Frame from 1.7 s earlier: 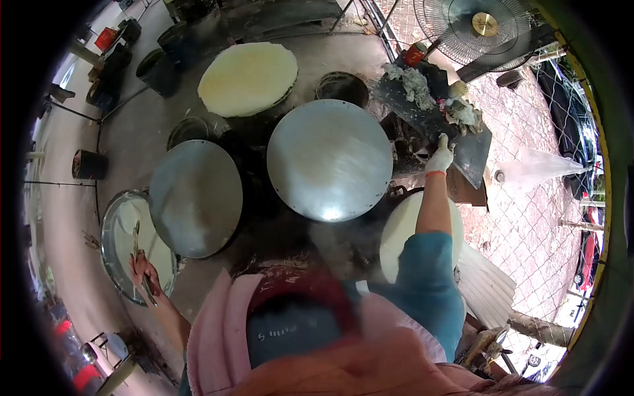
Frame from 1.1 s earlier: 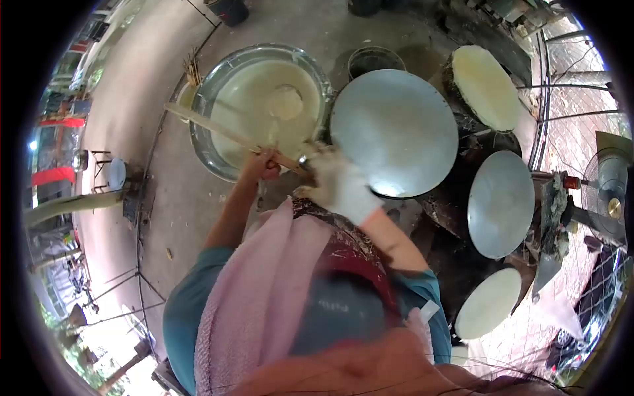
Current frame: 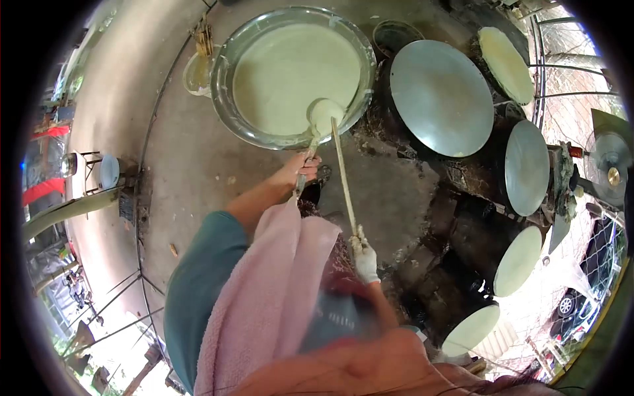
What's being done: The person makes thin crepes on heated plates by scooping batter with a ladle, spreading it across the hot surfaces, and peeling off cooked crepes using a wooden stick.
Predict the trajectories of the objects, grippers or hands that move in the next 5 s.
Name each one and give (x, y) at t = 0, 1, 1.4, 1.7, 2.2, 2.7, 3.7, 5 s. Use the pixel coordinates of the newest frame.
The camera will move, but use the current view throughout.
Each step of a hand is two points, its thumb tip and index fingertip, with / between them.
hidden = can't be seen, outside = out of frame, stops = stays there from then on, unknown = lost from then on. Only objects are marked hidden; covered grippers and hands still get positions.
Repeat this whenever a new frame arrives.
metal ladle: (315, 142) (345, 21) (396, 248) (408, 352) outside outside (450, 373) (441, 55)
long flat wooden stick: (345, 183) (420, 245) (364, 339) (357, 378) outside outside (407, 368) (476, 113)
thin round crepe: hidden (307, 364) (307, 364) (307, 364) (310, 393) outside outside hidden
left hand: (314, 152)/(317, 160) (297, 57)/(303, 75) (387, 239)/(375, 258) (405, 358)/(392, 364) outside outside (448, 384)/(438, 389) (426, 72)/(421, 60)
right hand: (355, 240)/(359, 231) (360, 271)/(378, 271) (315, 332)/(317, 337) (327, 358)/(324, 376) outside outside (378, 363)/(386, 365) (461, 153)/(459, 151)

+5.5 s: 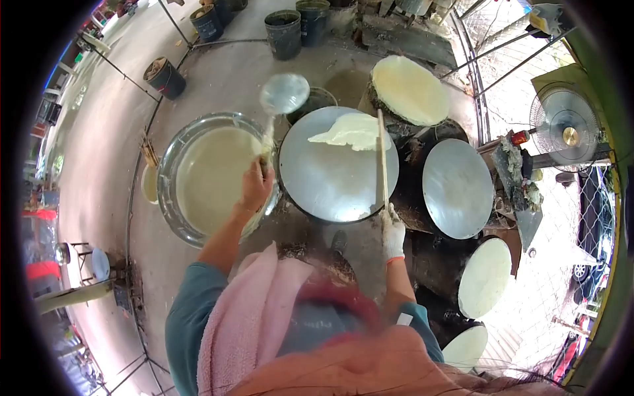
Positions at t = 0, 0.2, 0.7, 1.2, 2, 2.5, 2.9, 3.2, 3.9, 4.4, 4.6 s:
metal ladle: (269, 134) (266, 142) (230, 177) (244, 187) (248, 211) (263, 191) (280, 200) (301, 225) (203, 229) (232, 239) (246, 243)
long flat wooden stick: (383, 168) (353, 164) (377, 149) (360, 160) (359, 165) (355, 172) (343, 185) (365, 207) (315, 193) (356, 207) (369, 182)
left hand: (271, 167)/(263, 156) (273, 171)/(270, 168) (254, 202)/(254, 202) (257, 213)/(258, 215) (262, 231)/(263, 237) (269, 207)/(264, 210) (270, 231)/(266, 230) (288, 246)/(283, 244) (215, 256)/(215, 255) (247, 264)/(248, 266) (261, 266)/(262, 268)
right hand: (381, 211)/(381, 205) (363, 205)/(361, 204) (393, 188)/(387, 185) (383, 186)/(377, 185) (389, 182)/(382, 179) (397, 181)/(388, 175) (387, 198)/(382, 198) (375, 242)/(371, 239) (316, 230)/(317, 234) (366, 237)/(372, 237) (380, 219)/(381, 221)

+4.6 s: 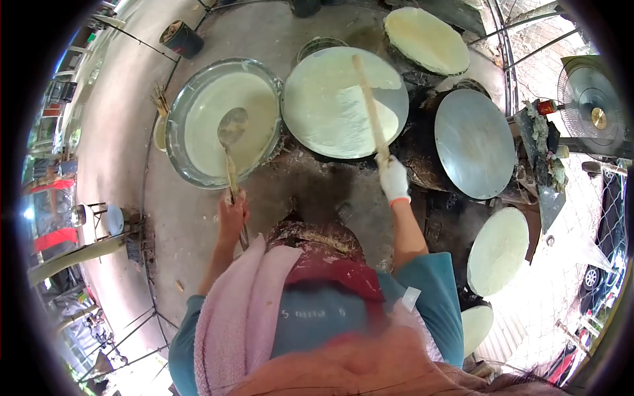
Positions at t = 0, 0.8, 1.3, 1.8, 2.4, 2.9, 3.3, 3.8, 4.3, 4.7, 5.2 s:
metal ladle: (230, 166) (244, 172) (277, 150) (354, 85) (315, 94) (496, 108) (503, 138) (463, 99) (403, 97) (415, 110) (431, 115)
long flat wooden stick: (372, 117) (383, 83) (393, 149) (399, 148) (353, 130) (492, 184) (507, 184) (500, 164) (494, 143) (497, 146) (509, 142)
left hand: (244, 192)/(244, 194) (259, 199)/(261, 201) (288, 178)/(287, 185) (353, 94)/(352, 98) (310, 91)/(311, 92) (490, 119)/(486, 128) (503, 153)/(495, 150) (454, 119)/(451, 117) (393, 131)/(397, 122) (414, 139)/(409, 140) (434, 144)/(431, 149)
right hand: (382, 157)/(384, 161) (405, 105)/(416, 93) (398, 174)/(397, 168) (391, 188)/(393, 182) (352, 173)/(348, 173) (467, 218)/(470, 213) (491, 214)/(499, 212) (489, 184)/(482, 185) (492, 179)/(485, 181) (505, 186)/(499, 184) (514, 176)/(510, 173)

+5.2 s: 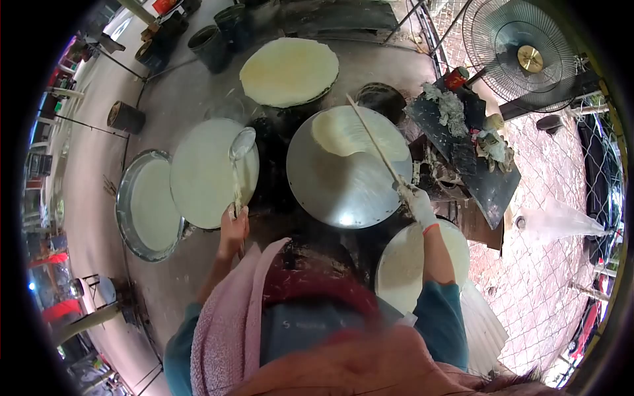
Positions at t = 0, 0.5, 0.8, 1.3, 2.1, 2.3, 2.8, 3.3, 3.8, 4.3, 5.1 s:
metal ladle: (236, 180) (243, 173) (280, 156) (279, 219) (191, 192) (191, 194) (210, 202) (230, 219) (235, 220) (256, 207) (302, 185)
long flat wooden stick: (379, 151) (351, 159) (376, 153) (358, 225) (322, 211) (308, 195) (359, 195) (387, 184) (400, 153) (377, 228) (380, 208)
left hand: (246, 207)/(245, 212) (249, 194)/(246, 198) (274, 177)/(268, 173) (259, 240)/(258, 235) (193, 220)/(194, 220) (195, 224)/(195, 223) (215, 235)/(215, 234) (240, 252)/(241, 254) (245, 255)/(242, 257) (261, 242)/(261, 245) (303, 205)/(298, 211)
right hand: (396, 190)/(393, 186) (389, 193)/(387, 188) (405, 189)/(403, 181) (383, 248)/(380, 243) (307, 214)/(304, 216) (300, 221)/(306, 223) (353, 237)/(354, 240) (383, 227)/(384, 228) (409, 174)/(426, 167) (372, 250)/(367, 256) (382, 249)/(381, 241)

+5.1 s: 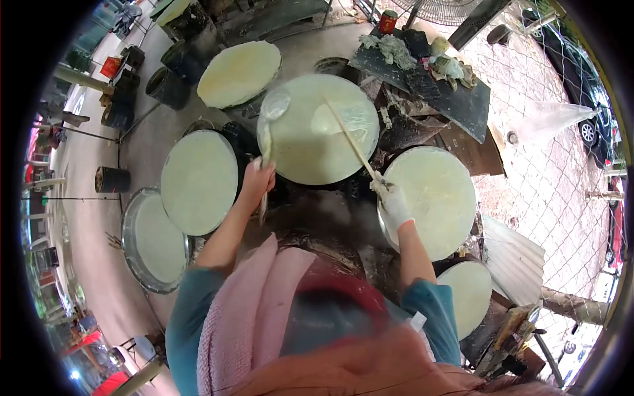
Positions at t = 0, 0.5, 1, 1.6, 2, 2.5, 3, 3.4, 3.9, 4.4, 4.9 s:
metal ladle: (267, 144) (293, 149) (307, 154) (294, 156) (359, 277) (426, 389) (424, 375) (413, 388) outside (190, 342) (156, 250)
long flat wooden stick: (355, 148) (322, 175) (334, 177) (345, 161) (366, 284) (402, 381) outside outside outside outside (212, 294)
thin round crepe: hidden (399, 383) (399, 383) (399, 383) (399, 383) (399, 383) outside outside outside stops
left hand: (275, 161)/(272, 169) (300, 160)/(298, 164) (315, 161)/(312, 165) (285, 165)/(289, 177) (341, 267)/(345, 283) (416, 390)/(411, 389) (418, 376)/(411, 377) (406, 388)/(400, 390) outside (186, 345)/(195, 349) (154, 263)/(155, 263)
right hand: (371, 187)/(370, 182) (322, 217)/(320, 218) (329, 220)/(335, 213) (322, 234)/(341, 224) (344, 319)/(358, 317) (375, 385)/(386, 392) outside outside outside outside (213, 332)/(219, 325)

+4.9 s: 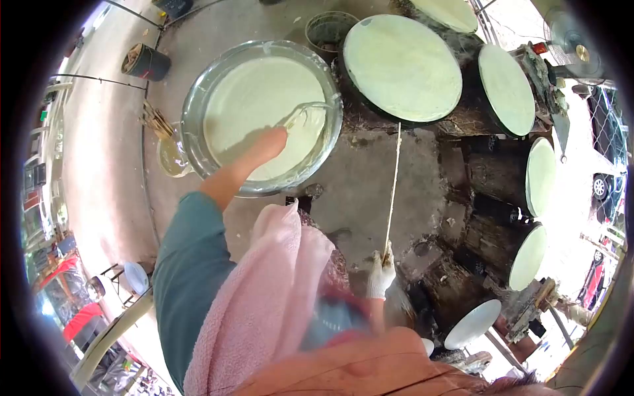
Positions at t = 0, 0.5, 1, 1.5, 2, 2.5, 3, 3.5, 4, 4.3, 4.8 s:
metal ladle: (294, 119) (279, 182) (207, 245) (356, 215) (408, 381) (390, 383) (432, 379) (446, 372) (444, 365) (444, 359) (448, 352)
long flat wooden stick: (393, 198) (317, 219) (319, 273) (417, 299) (350, 371) (366, 378) (375, 374) (394, 373) (393, 376) (398, 372) (390, 376)
left hand: (280, 138)/(277, 139) (279, 190)/(282, 200) (201, 258)/(215, 262) (331, 238)/(330, 245) (407, 378)/(399, 377) (385, 382)/(383, 379) (429, 375)/(430, 372) (444, 368)/(444, 365) (440, 362)/(441, 359) (437, 357)/(439, 353) (441, 350)/(442, 347)
right hand: (376, 254)/(387, 244) (330, 274)/(336, 264) (324, 323)/(332, 310) (372, 320)/(377, 315) (327, 361)/(327, 360) (352, 370)/(348, 371) (372, 364)/(370, 364) (387, 368)/(386, 364) (374, 377)/(374, 374) (377, 376)/(378, 372) (372, 382)/(375, 380)

